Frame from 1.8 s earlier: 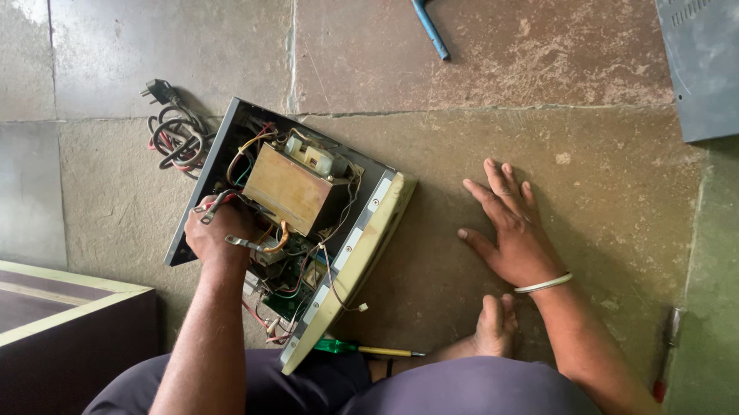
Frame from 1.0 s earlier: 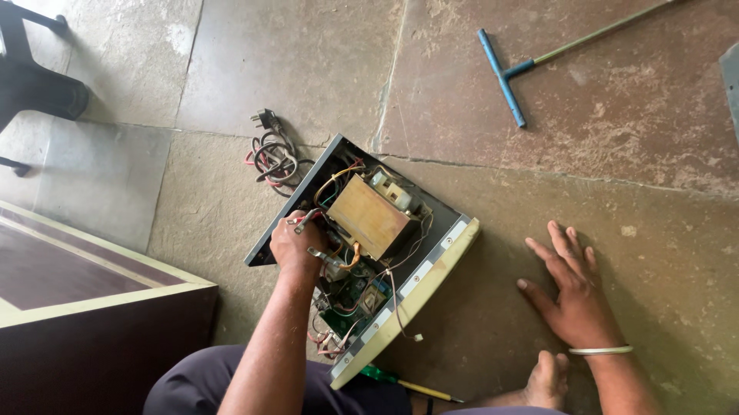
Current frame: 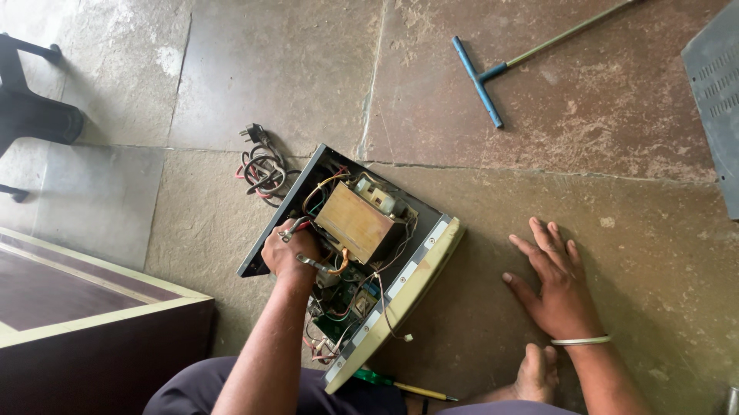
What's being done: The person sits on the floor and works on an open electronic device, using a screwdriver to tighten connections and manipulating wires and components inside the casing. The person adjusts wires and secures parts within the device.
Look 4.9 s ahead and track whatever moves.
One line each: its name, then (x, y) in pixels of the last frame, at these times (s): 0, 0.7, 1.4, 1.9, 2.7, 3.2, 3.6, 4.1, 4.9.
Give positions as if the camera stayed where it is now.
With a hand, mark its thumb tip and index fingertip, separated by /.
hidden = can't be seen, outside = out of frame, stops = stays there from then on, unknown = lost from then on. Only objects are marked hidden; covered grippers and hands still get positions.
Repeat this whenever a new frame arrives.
green-handled screwdriver: (395, 385) (395, 385) (395, 385) (395, 385) (395, 385) (395, 385) (395, 385) (403, 375) (423, 349)
left hand: (300, 232)/(302, 235) (312, 231)/(316, 239) (313, 239)/(319, 240) (310, 235)/(312, 241) (313, 238)/(310, 240) (314, 235)/(317, 237) (316, 217)/(322, 217) (337, 217)/(343, 216) (335, 205)/(339, 209)
right hand: (505, 277)/(514, 237) (516, 275)/(524, 235) (518, 258)/(531, 230) (519, 281)/(525, 243) (524, 275)/(531, 244) (509, 261)/(511, 229) (432, 405)/(428, 390) (426, 340)/(420, 325) (439, 396)/(442, 369)

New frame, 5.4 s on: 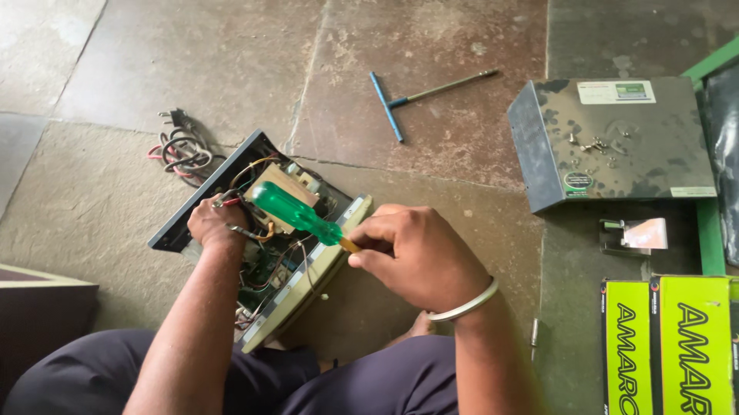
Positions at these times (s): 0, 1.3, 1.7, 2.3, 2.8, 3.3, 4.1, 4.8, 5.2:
green-handled screwdriver: (341, 239) (354, 184) (235, 190) (171, 163) (192, 178) (190, 183) (197, 186) hidden hidden
left hand: (232, 201)/(230, 212) (236, 224)/(234, 221) (192, 200)/(201, 182) (196, 186)/(197, 183) (212, 198)/(208, 191) (211, 200)/(208, 193) (214, 203)/(206, 199) (211, 214)/(201, 209) (214, 212)/(203, 204)
right hand: (352, 259)/(349, 237) (342, 193)/(346, 152) (214, 191)/(212, 169) (153, 164)/(119, 130) (182, 162)/(148, 137) (196, 174)/(144, 141) (198, 174)/(153, 146) (181, 177)/(140, 147) (184, 173)/(139, 149)

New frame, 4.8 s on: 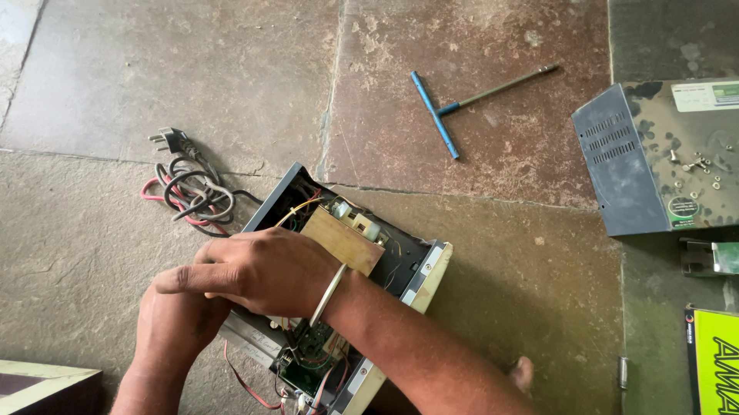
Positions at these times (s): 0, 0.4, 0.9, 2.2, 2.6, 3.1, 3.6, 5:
green-handled screwdriver: hidden hidden (214, 281) (228, 277) (206, 295) (228, 270) (206, 300) (224, 326)
left hand: (229, 294)/(213, 288) (232, 292)/(215, 282) (241, 292)/(220, 289) (260, 272)/(255, 257) (264, 270)/(262, 247) (267, 267)/(256, 248) (272, 270)/(268, 254) (266, 267)/(257, 233)
right hand: (206, 291)/(148, 277) (213, 289)/(148, 282) (205, 295)/(170, 265) (214, 288)/(178, 252) (208, 308)/(147, 275) (220, 287)/(181, 240) (219, 298)/(153, 272) (228, 322)/(186, 288)

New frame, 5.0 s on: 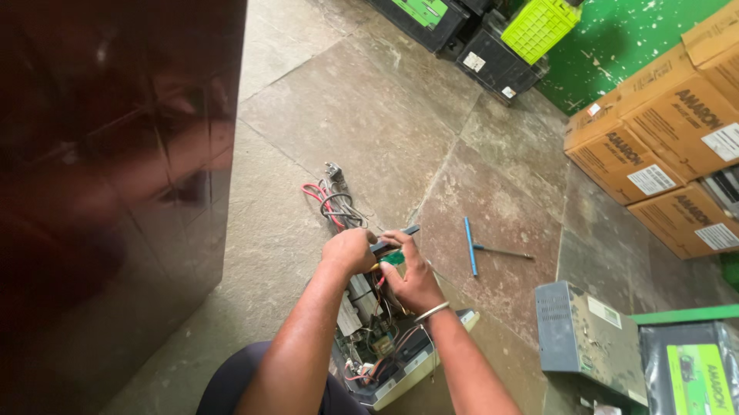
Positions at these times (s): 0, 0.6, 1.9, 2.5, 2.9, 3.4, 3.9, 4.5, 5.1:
open inverter chassis with transformer: (390, 323) (390, 323) (390, 323) (390, 323) (390, 323) (389, 288) (393, 298) (409, 293) (413, 282)
green-handled screwdriver: (385, 263) (384, 256) (380, 247) (383, 250) (383, 250) (499, 279) (448, 317) (486, 277) (495, 308)
left hand: (371, 260)/(374, 240) (370, 256)/(373, 240) (367, 255)/(369, 240) (370, 256)/(372, 246) (372, 255)/(370, 247) (356, 244)/(346, 239) (355, 250)/(337, 253) (352, 276)/(333, 280) (437, 304)/(441, 296)
right hand: (385, 263)/(388, 233) (389, 258)/(393, 221) (385, 245)/(381, 219) (389, 245)/(387, 224) (385, 245)/(387, 225) (517, 264)/(531, 245) (436, 316)/(449, 328) (479, 279)/(493, 274) (490, 304)/(503, 297)

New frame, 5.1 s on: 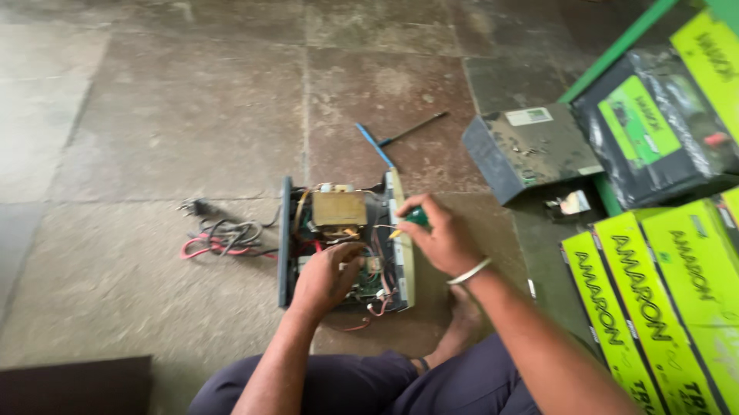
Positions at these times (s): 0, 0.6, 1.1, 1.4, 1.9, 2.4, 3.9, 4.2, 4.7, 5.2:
green-handled screwdriver: (408, 225) (384, 227) (386, 226) (385, 225) (387, 226) (388, 231) (409, 305) (411, 319) stops
left hand: (360, 260)/(362, 245) (379, 246)/(378, 235) (379, 244)/(375, 243) (378, 245)/(376, 243) (378, 242)/(377, 234) (379, 245)/(375, 240) (394, 309)/(379, 309) (397, 312)/(386, 303) (392, 308)/(386, 302) (390, 305)/(386, 302)
right hand: (400, 225)/(408, 210) (377, 232)/(381, 215) (380, 231)/(384, 215) (378, 230)/(383, 214) (382, 231)/(383, 216) (389, 238)/(371, 212) (407, 313)/(402, 301) (413, 324)/(404, 318) stops

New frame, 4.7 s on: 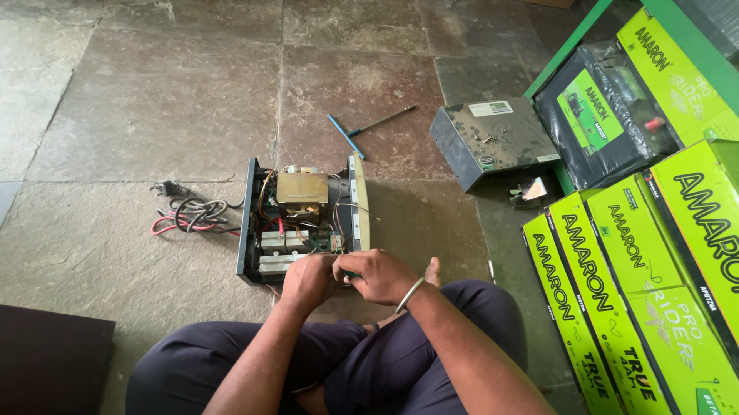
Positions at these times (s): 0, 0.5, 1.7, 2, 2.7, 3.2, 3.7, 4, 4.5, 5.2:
green-handled screwdriver: (348, 276) (347, 275) (310, 260) (239, 272) (234, 269) (229, 264) (239, 262) (236, 263) (229, 270) (230, 269)
left hand: (341, 275)/(336, 269) (339, 272)/(336, 269) (313, 273)/(311, 265) (256, 278)/(245, 271) (245, 276)/(241, 271) (250, 276)/(247, 267) (198, 226)/(199, 212) (190, 214)/(184, 201) (187, 215)/(185, 206) (187, 214)/(190, 203)
right hand: (349, 281)/(341, 274) (347, 281)/(340, 273) (307, 268)/(300, 246) (247, 277)/(233, 263) (247, 271)/(225, 259) (229, 269)/(211, 250) (239, 266)/(234, 248) (234, 267)/(221, 240) (230, 276)/(206, 256) (248, 268)/(212, 261)

